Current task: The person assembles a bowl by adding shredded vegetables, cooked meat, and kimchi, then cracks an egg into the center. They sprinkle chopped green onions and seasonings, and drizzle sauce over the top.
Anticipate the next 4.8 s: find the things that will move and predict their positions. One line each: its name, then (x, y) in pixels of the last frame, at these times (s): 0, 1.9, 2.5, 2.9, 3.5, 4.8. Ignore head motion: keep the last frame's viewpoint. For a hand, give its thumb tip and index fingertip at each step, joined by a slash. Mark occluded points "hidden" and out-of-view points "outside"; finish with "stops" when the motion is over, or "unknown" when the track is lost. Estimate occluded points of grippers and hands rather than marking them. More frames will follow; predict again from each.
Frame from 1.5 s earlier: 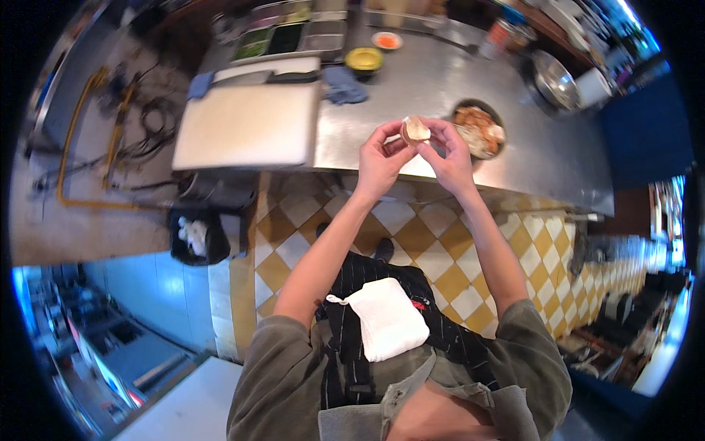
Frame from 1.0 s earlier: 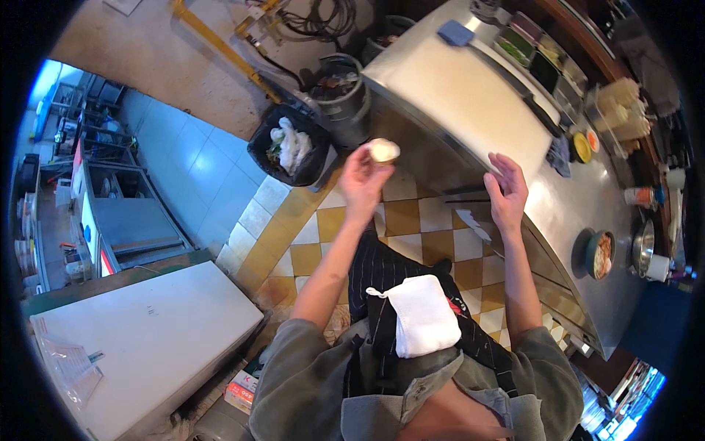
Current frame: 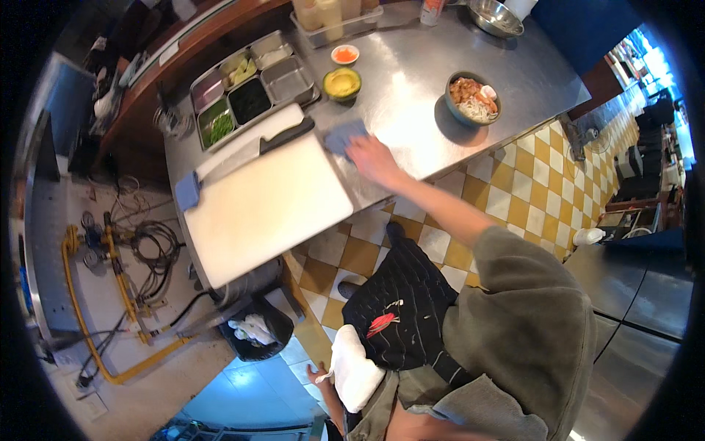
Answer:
crumpled blue cloth: (345, 137) (373, 140) stops
pinch of chopped green onions: hidden hidden hidden (217, 128) (423, 63) (460, 87)
left hand: (321, 363)/(307, 365) (195, 199)/(191, 193) (199, 196)/(195, 191) (198, 198)/(193, 192) (187, 205)/(182, 201) (182, 209)/(176, 204)
right hand: (356, 157)/(351, 151) (254, 123)/(249, 116) (232, 128)/(228, 128) (220, 130)/(219, 129) (419, 63)/(419, 61) (461, 85)/(461, 84)

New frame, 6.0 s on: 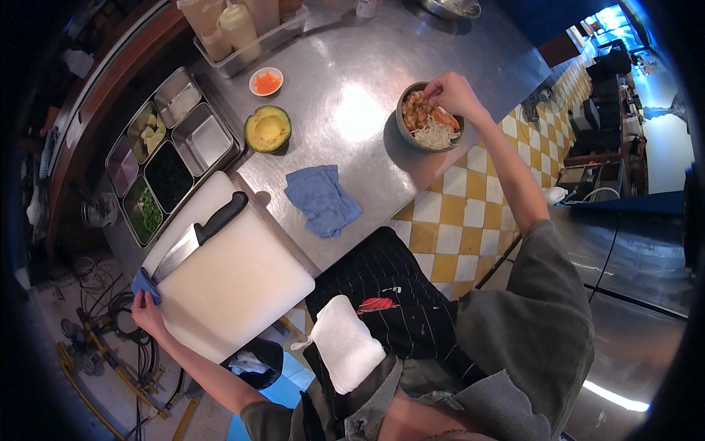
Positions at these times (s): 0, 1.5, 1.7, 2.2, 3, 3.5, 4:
pinch of chopped green onions: hidden hidden hidden hidden (141, 202) (432, 103) (429, 98)
right hand: (435, 99)/(429, 91) (431, 106)/(427, 100) (440, 81)/(439, 76) (134, 182)/(130, 176) (143, 203)/(144, 195) (432, 104)/(435, 98) (429, 98)/(430, 92)

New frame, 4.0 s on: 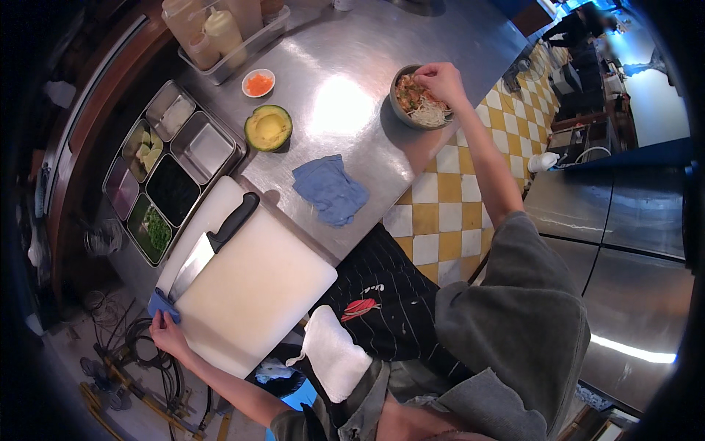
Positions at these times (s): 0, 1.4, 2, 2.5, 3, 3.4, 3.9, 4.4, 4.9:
crumpled blue cloth: (329, 190) (329, 190) (329, 190) (329, 190) (329, 190) (329, 186) (342, 37) (347, 111) (335, 216)
left hand: (164, 314)/(155, 312) (167, 314)/(156, 312) (272, 371)/(266, 370) (353, 376)/(352, 372) (289, 424)/(287, 418) (324, 388)/(322, 386) (316, 378)/(308, 374) (318, 366)/(312, 362) (252, 391)/(253, 386)
right hand: (415, 79)/(415, 74) (412, 88)/(407, 77) (360, 133)/(355, 125) (277, 410)/(270, 411) (285, 440)/outside (315, 199)/(315, 168) (337, 34)/(330, 20) (357, 130)/(350, 120) (308, 191)/(301, 174)

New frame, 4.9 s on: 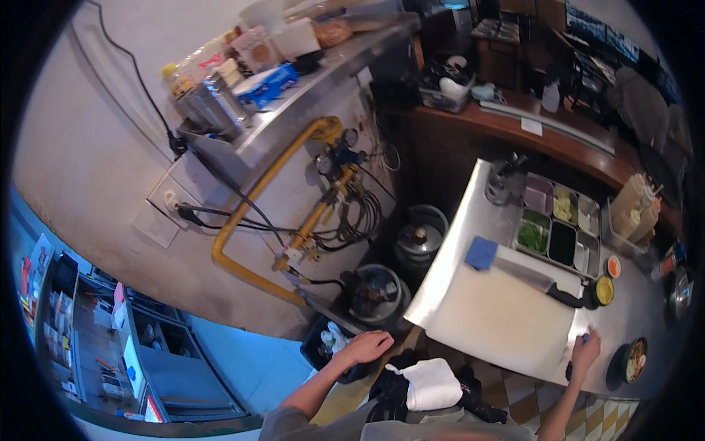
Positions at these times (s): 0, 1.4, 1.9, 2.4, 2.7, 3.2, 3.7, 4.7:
metal shaker with stained lid: (226, 101) (498, 213) (503, 203) stops
steel seasoning shaker: (211, 110) hidden (456, 208) (490, 215) (494, 210) stops
steel shaker with large holes: (194, 112) (194, 112) (194, 112) (194, 112) (194, 112) (200, 106) (434, 265) (621, 376)
right hand: (586, 335)/(594, 325) (496, 218)/(507, 201) (476, 271)/(478, 260) (509, 264)/(513, 254) (277, 113)/(270, 85) (194, 115)/(192, 79) (415, 303)/(427, 234) (619, 386)/(640, 364)

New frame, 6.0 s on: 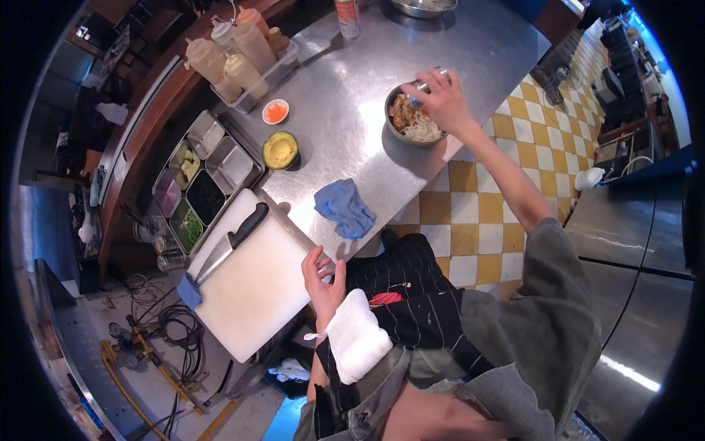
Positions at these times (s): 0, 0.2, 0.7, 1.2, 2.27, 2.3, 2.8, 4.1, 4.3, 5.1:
steel shaker with large holes: (427, 85) (431, 80) (438, 80) (422, 84) (172, 277) (170, 279) (174, 256) stops
large squeeze bottle of beige sauce: (207, 62) (207, 62) (207, 62) (207, 62) (207, 62) (207, 62) (207, 62) (207, 62) (207, 62) (362, 97)
right hand: (427, 101)/(406, 88) (431, 90)/(412, 77) (440, 87)/(423, 72) (423, 96)/(422, 67) (173, 293)/(157, 268) (172, 297)/(156, 272) (172, 269)/(170, 248) (202, 67)/(212, 25) (201, 72)/(207, 31) (371, 95)/(369, 49)

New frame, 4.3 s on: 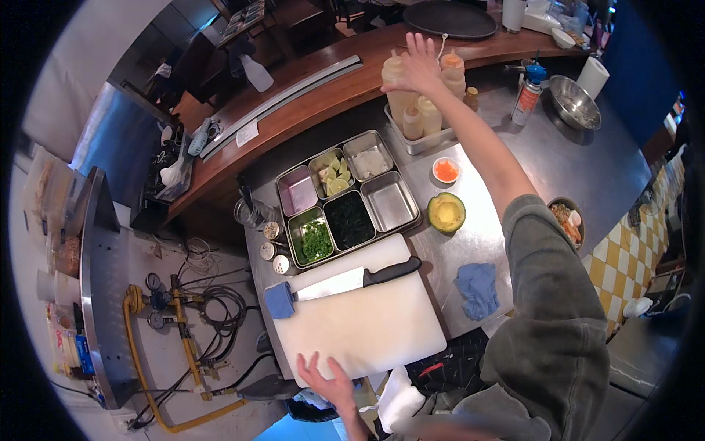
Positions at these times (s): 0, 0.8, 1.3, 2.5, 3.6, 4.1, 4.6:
large squeeze bottle of beige sauce: (397, 88) (567, 215) (613, 261) (619, 217) (627, 221) stops
left hand: (329, 362)/(315, 356) (411, 355)/(407, 347) (425, 358)/(425, 352) (424, 364)/(423, 360) (432, 356)/(429, 352) stops
right hand: (389, 89)/(407, 50) (585, 225)/(583, 177) (609, 277)/(609, 233) (604, 231)/(579, 217) (614, 235)/(591, 220) (613, 227)/(590, 210) (618, 229)/(596, 212)

